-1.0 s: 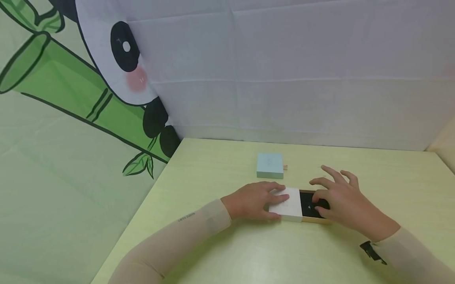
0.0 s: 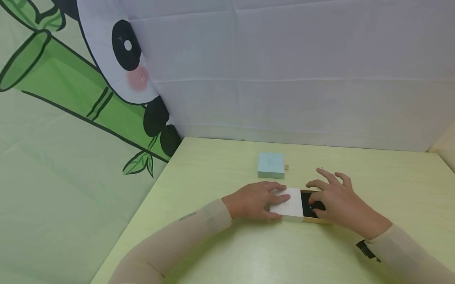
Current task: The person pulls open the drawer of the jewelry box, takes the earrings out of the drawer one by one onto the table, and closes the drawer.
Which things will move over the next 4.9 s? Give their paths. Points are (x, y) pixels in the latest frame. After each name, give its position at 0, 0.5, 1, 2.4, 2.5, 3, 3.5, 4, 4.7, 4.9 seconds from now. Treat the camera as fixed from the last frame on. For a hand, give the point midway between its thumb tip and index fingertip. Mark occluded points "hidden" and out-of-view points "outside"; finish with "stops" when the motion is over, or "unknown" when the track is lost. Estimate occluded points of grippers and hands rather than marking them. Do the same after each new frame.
small silver stud earring: (311, 207) (311, 207) (308, 210) (310, 206) (311, 205) (317, 206) (320, 201) (324, 200) (326, 199) (328, 199)

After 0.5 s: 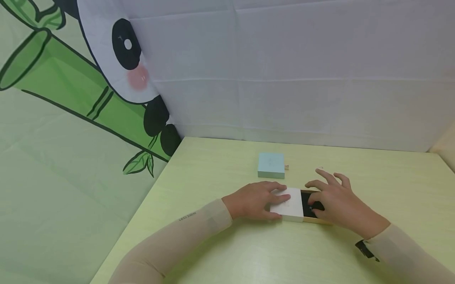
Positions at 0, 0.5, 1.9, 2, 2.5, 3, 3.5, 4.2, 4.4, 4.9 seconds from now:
small silver stud earring: (311, 207) (309, 209) (311, 204) (312, 203) (318, 205) (321, 199) (325, 198) (327, 198) (329, 198) (336, 199)

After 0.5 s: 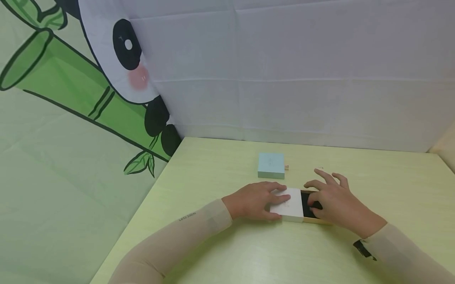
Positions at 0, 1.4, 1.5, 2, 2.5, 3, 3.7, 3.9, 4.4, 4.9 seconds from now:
small silver stud earring: (310, 207) (313, 202) (314, 201) (319, 202) (323, 197) (326, 196) (328, 195) (330, 195) (337, 196) (342, 196)
right hand: (304, 211) (306, 206) (307, 205) (313, 206) (317, 201) (320, 199) (323, 197) (325, 198) (332, 198) (336, 197)

